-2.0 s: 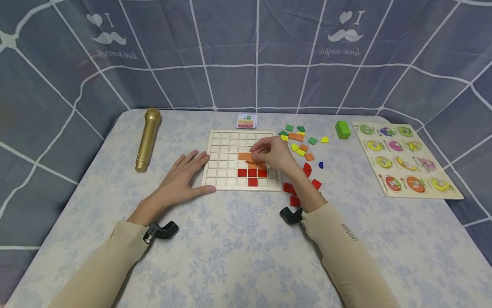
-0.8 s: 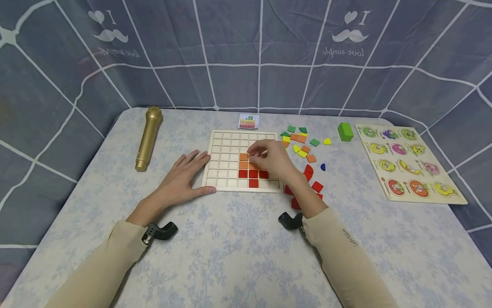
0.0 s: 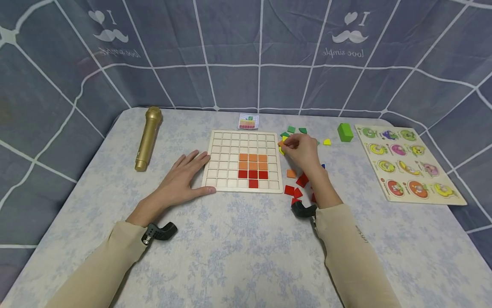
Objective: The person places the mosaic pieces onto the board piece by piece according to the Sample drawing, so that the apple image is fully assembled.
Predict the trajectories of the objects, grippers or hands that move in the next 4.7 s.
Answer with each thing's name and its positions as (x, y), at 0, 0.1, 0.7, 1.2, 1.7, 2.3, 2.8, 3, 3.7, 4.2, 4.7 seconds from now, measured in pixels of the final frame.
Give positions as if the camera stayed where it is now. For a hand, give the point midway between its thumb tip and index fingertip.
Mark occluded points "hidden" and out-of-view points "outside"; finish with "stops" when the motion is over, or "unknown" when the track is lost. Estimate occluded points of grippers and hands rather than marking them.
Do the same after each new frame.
orange square tile: (282, 144) (282, 144) (273, 145) (243, 158) (232, 165) stops
yellow rounded tile: (282, 151) (282, 151) (282, 151) (282, 151) (282, 151) (282, 151) (282, 151) (282, 151) (283, 148) (278, 149) (262, 150)
right hand: (281, 145) (281, 145) (272, 146) (241, 160) (231, 167) (244, 156) (277, 146) (281, 148) (281, 148) (277, 143) (265, 147)

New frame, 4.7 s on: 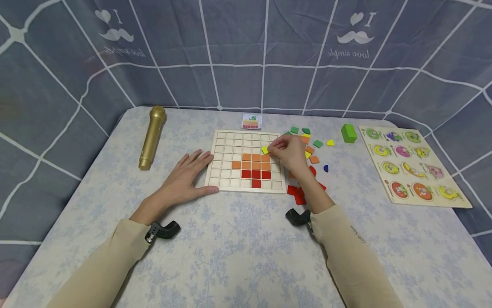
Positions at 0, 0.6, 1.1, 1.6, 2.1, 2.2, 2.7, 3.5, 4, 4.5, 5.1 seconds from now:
yellow rounded tile: (300, 150) (300, 150) (300, 150) (300, 150) (300, 150) (300, 150) (300, 150) (300, 149) (300, 148) (290, 141) (256, 147)
right hand: (268, 147) (264, 150) (262, 148) (249, 152) (235, 166) (235, 166) (236, 166) (285, 143) (296, 148) (287, 143) (254, 141)

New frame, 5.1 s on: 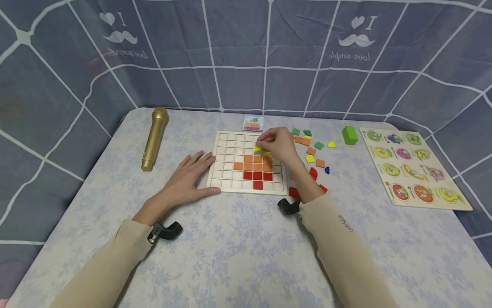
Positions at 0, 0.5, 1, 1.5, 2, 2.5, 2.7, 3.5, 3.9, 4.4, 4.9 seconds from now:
yellow rounded tile: (258, 148) (249, 152) stops
green square tile: (319, 145) (319, 145) (319, 145) (319, 145) (319, 145) (319, 145) (318, 145) (271, 134) (256, 137) stops
right hand: (256, 143) (247, 147) (245, 148) (268, 141) (311, 139) (315, 144) (315, 143) (265, 136) (251, 138) stops

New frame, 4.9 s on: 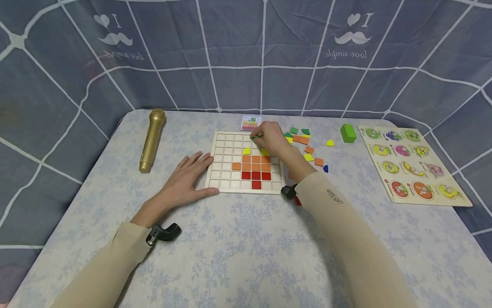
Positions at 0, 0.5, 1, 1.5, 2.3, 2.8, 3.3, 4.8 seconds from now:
green rounded tile: (305, 132) (305, 132) (305, 130) (305, 132) (305, 131) (280, 132) (250, 136) (247, 137)
right hand: (250, 139) (267, 132) (301, 128) (304, 131) (302, 130) (277, 128) (249, 130) (283, 129)

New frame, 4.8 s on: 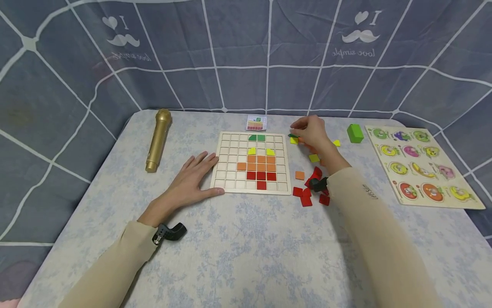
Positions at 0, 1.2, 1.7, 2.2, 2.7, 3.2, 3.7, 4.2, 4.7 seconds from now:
green rounded tile: (292, 135) (289, 133) (268, 141) (260, 143) stops
right hand: (289, 129) (288, 134) (266, 138) (257, 141) (255, 144) (257, 141) (286, 124) (295, 129) (296, 131)

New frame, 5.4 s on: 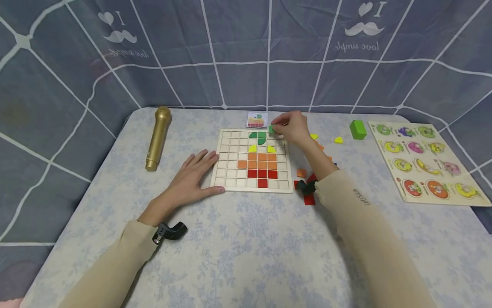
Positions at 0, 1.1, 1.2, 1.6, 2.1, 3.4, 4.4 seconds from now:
green rounded tile: (271, 130) (252, 141) stops
yellow square tile: (295, 140) (295, 140) (295, 140) (295, 140) (294, 140) (260, 149) (262, 149)
right hand: (271, 126) (250, 141) (250, 141) (265, 135) (290, 140) (257, 149) (301, 138)

